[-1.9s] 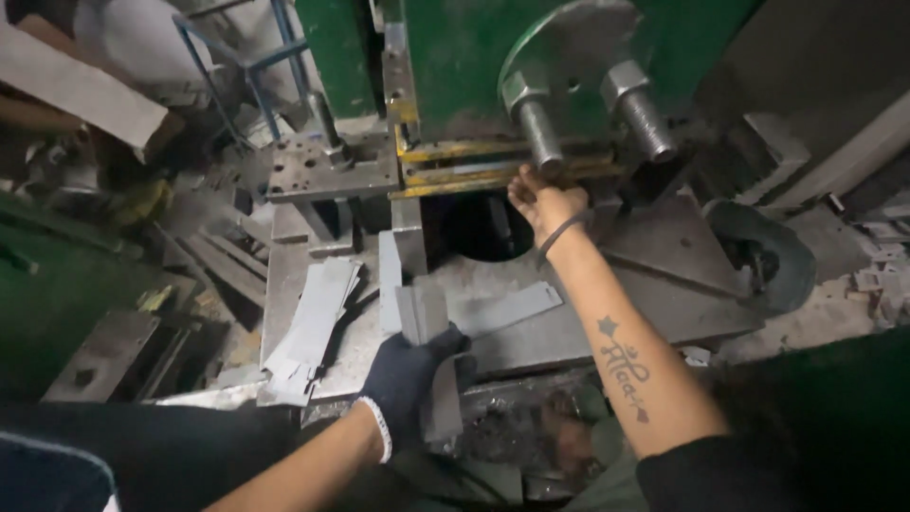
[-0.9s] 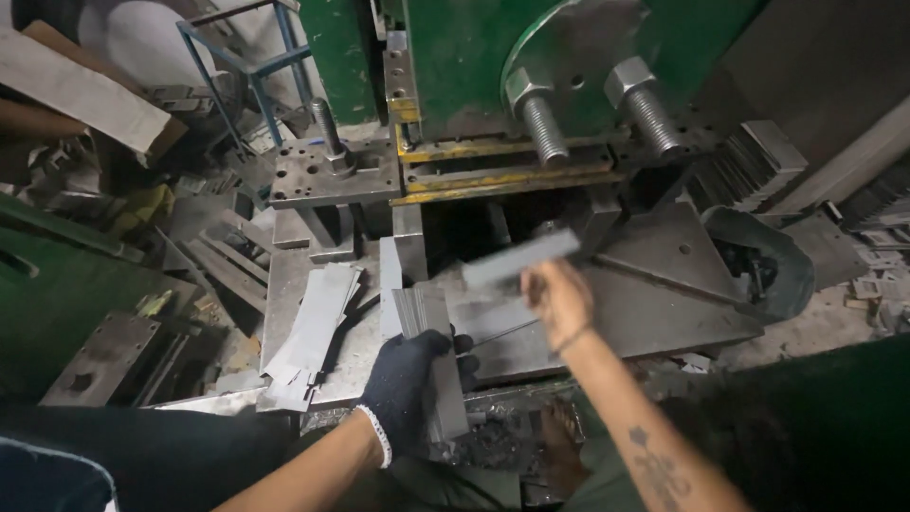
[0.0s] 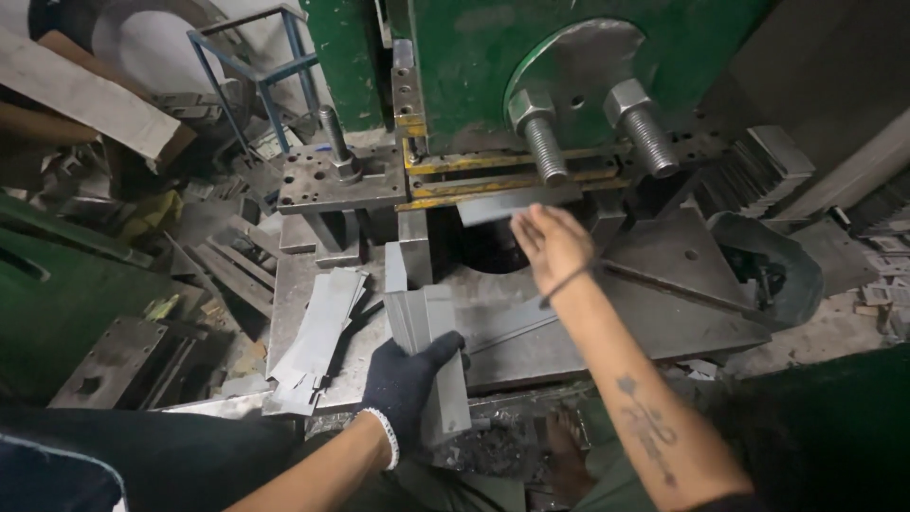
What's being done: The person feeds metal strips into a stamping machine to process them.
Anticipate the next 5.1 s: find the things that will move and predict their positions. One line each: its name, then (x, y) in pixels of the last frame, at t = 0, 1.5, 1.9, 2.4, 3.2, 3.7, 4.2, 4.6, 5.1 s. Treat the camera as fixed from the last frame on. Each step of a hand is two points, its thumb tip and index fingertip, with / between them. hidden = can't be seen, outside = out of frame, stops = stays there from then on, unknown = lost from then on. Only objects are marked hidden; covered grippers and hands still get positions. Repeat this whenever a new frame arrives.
grey metal strip: (518, 203) hidden (519, 265) (513, 312) (513, 312) (513, 312) (513, 312) hidden hidden
grey metal strip: hidden hidden hidden (472, 354) (507, 178) (510, 197) (514, 219) (509, 311) (509, 311)
grey metal strip: hidden hidden hidden hidden hidden hidden hidden (467, 345) (517, 189)
left hand: (455, 337)/(454, 346) (473, 343)/(470, 356) (452, 339)/(455, 347) (460, 337)/(454, 349) (455, 329)/(464, 339) (449, 328)/(461, 333) (443, 327)/(462, 327) (462, 330)/(459, 332) (448, 320)/(453, 332)
right hand: (533, 213)/(537, 214) (535, 181)/(529, 177) (538, 271)/(535, 273) (485, 323)/(481, 327) (537, 193)/(531, 182) (530, 189)/(532, 181) (533, 224)/(529, 227) (516, 318)/(517, 329) (535, 202)/(539, 198)

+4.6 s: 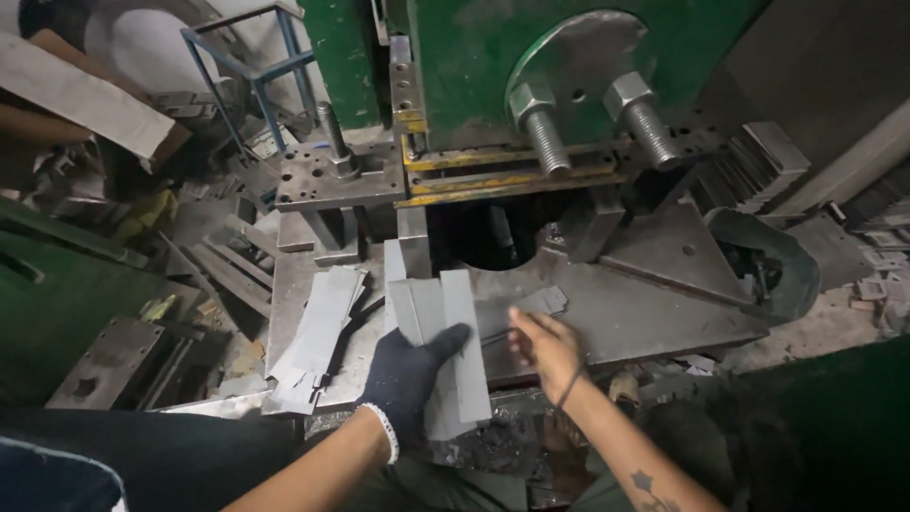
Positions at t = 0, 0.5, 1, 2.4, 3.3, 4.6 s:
stack of grey metal strips: (428, 356) (424, 356) (428, 360) (431, 356) (434, 363) (439, 372)
grey metal strip: (465, 346) (515, 190) (504, 176) (511, 310) stops
grey metal strip: hidden hidden hidden (468, 347) (494, 187) (510, 174)
left hand: (462, 330)/(458, 332) (447, 320)/(453, 332) (451, 325)/(460, 334) (467, 327)/(457, 338) (461, 329)/(463, 339) (468, 339)/(472, 347)
right hand: (516, 317)/(517, 328) (534, 203)/(538, 199) (529, 190)/(522, 183) (512, 319)/(511, 330) (516, 186)/(516, 187) (525, 178)/(529, 179)

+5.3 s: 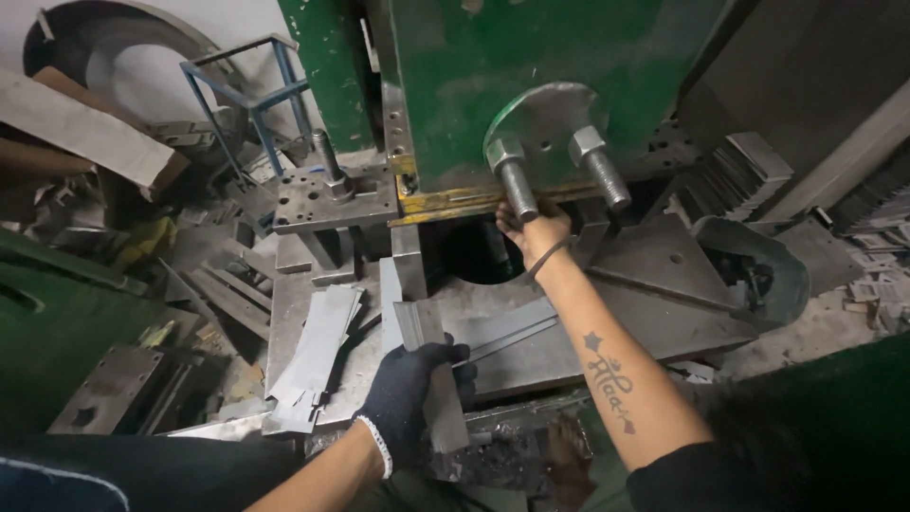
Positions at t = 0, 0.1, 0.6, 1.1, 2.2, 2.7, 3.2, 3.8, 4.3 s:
stack of grey metal strips: (431, 374) (434, 372) (429, 366) (426, 367) (397, 288) (407, 297) (418, 301) (397, 277) (394, 285)
grey metal strip: (504, 253) (505, 262) (508, 308) (517, 322) (517, 322) (517, 322) (517, 322) hidden hidden
grey metal strip: hidden hidden hidden (451, 371) (505, 198) (503, 189) (507, 209) (512, 235) (509, 258)
grey metal strip: hidden hidden hidden hidden (418, 286) (428, 295) (439, 301) (417, 275) (438, 288)
left hand: (446, 344)/(464, 353) (444, 348)/(462, 347) (449, 342)/(452, 351) (462, 354)/(456, 356) (414, 268)/(418, 269) (419, 276)/(425, 277) (431, 282)/(446, 285) (405, 287)/(416, 266) (437, 271)/(429, 267)
right hand: (517, 199)/(517, 196) (520, 198)/(516, 194) (521, 312)/(520, 315) (473, 340)/(469, 342) (525, 211)/(533, 208) (518, 196)/(520, 194) (516, 192)/(519, 190) (529, 241)/(528, 245) (492, 289)/(486, 298)

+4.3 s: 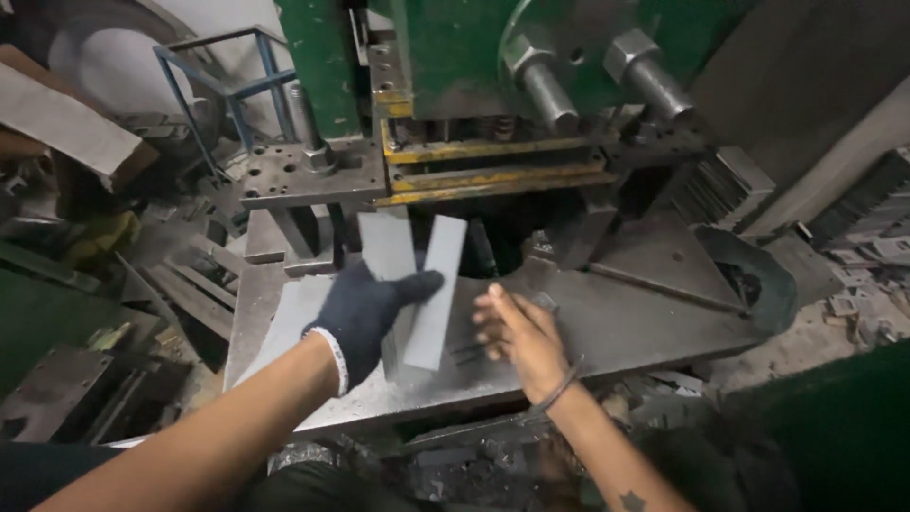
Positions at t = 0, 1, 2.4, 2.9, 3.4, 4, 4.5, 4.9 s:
stack of grey metal strips: (390, 289) (400, 295) (413, 293) (406, 288) (403, 294) (417, 295) (407, 297) (415, 299)
grey metal strip: (509, 266) (502, 323) (502, 323) hidden hidden hidden hidden hidden
grey metal strip: (435, 293) (503, 170) hidden (507, 302) hidden hidden hidden hidden
grey metal strip: hidden hidden hidden (428, 287) (447, 294) (474, 283) (500, 176) (507, 173)
left hand: (435, 274)/(426, 272) (428, 268)/(429, 268) (427, 277)/(442, 281) (426, 273)/(423, 271) (446, 281)/(438, 278) (436, 276)/(433, 278) (427, 280)/(427, 283) (435, 280)/(436, 282)
right hand: (490, 299)/(484, 308) (515, 171)/(518, 173) (526, 177)/(522, 170) (516, 307)/(515, 312) (465, 293)/(465, 294) (491, 281)/(486, 279) (507, 179)/(510, 179) (516, 177)/(518, 182)

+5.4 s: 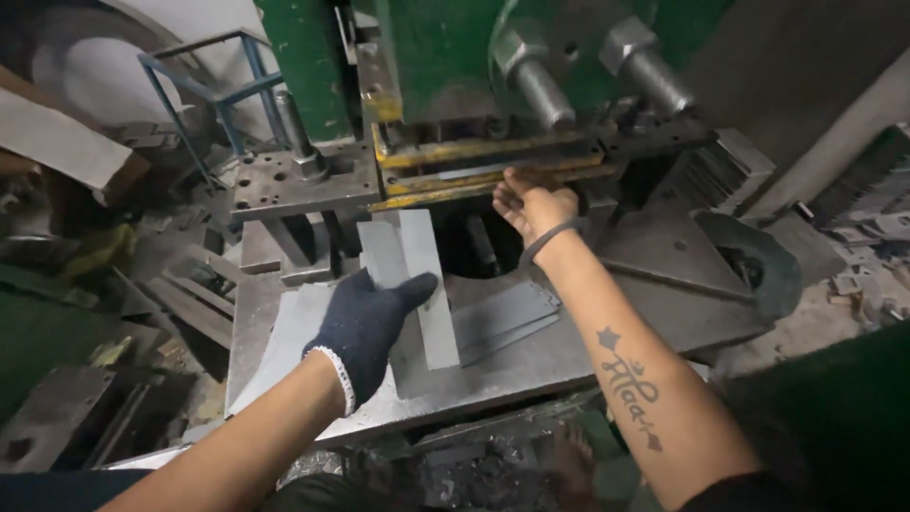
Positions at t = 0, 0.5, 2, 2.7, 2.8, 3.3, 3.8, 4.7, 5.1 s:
stack of grey metal strips: (409, 300) (411, 303) (409, 322) (424, 331) (427, 330) (431, 325) (419, 321) (419, 323) (423, 328)
grey metal strip: (500, 171) (498, 177) (499, 307) (499, 307) (499, 307) (499, 307) hidden hidden hidden
grey metal strip: hidden hidden (499, 169) (496, 169) (497, 169) (495, 173) (498, 302) stops
grey metal strip: hidden hidden hidden hidden hidden (443, 328) (448, 331) (499, 169) (497, 169)
left hand: (430, 281)/(425, 282) (430, 282)/(429, 282) (439, 284)/(442, 292) (442, 303)/(460, 315) (441, 299)/(459, 313) (455, 301)/(441, 308) (464, 304)/(439, 305) (443, 285)/(447, 295) (445, 286)/(447, 300)
right hand: (511, 175)/(512, 177) (518, 171)/(514, 177) (514, 172)/(518, 173) (507, 172)/(508, 175) (510, 175)/(512, 177) (517, 171)/(514, 172) (522, 317)/(518, 323) (516, 174)/(517, 173) (515, 172)/(518, 173)

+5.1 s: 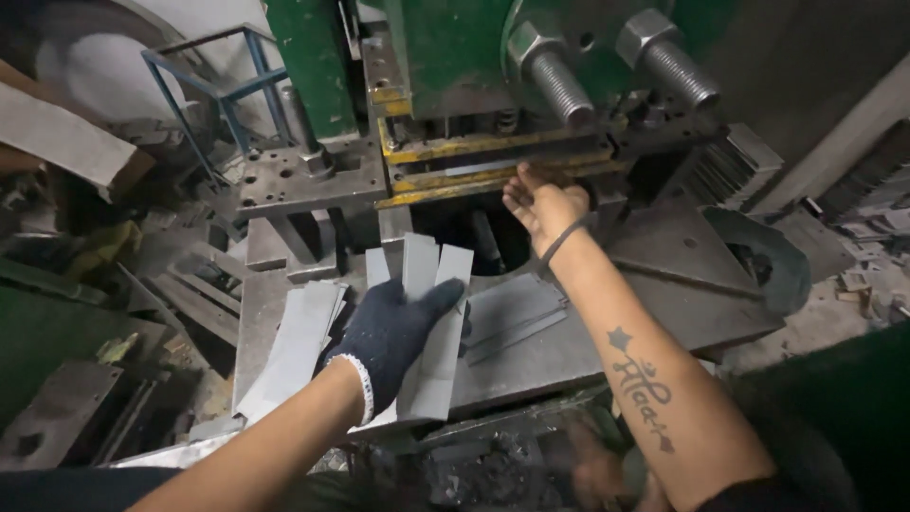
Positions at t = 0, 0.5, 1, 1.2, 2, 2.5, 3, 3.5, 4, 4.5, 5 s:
stack of grey metal strips: (431, 329) (426, 329) (431, 330) (426, 325) (405, 323) (416, 329) (420, 329) (422, 317) (420, 317) (403, 308) (410, 305)
grey metal strip: (505, 168) (505, 170) (509, 209) (511, 226) (501, 304) (501, 304) (501, 304) (501, 304) hidden hidden hidden
grey metal strip: (442, 333) (443, 332) (448, 332) (439, 328) (512, 187) (510, 169) (506, 171) (503, 173) (500, 300) stops
grey metal strip: hidden hidden hidden hidden hidden hidden hidden hidden (448, 324) (512, 186) (503, 164)
left hand: (454, 286)/(455, 301) (449, 289)/(452, 302) (455, 294)/(454, 309) (448, 286)/(449, 296) (425, 260)/(443, 280) (439, 273)/(451, 297) (444, 335)/(459, 330) (444, 299)/(435, 297) (458, 305)/(440, 296) (417, 260)/(428, 280) (423, 258)/(434, 277)
right hand: (523, 171)/(526, 172) (524, 172)/(525, 175) (530, 166)/(526, 165) (529, 236)/(530, 243) (538, 199)/(541, 204) (533, 176)/(531, 171) (532, 177)/(529, 172) (528, 172)/(527, 177) (522, 310)/(522, 324) (534, 198)/(535, 199) (521, 167)/(520, 173)

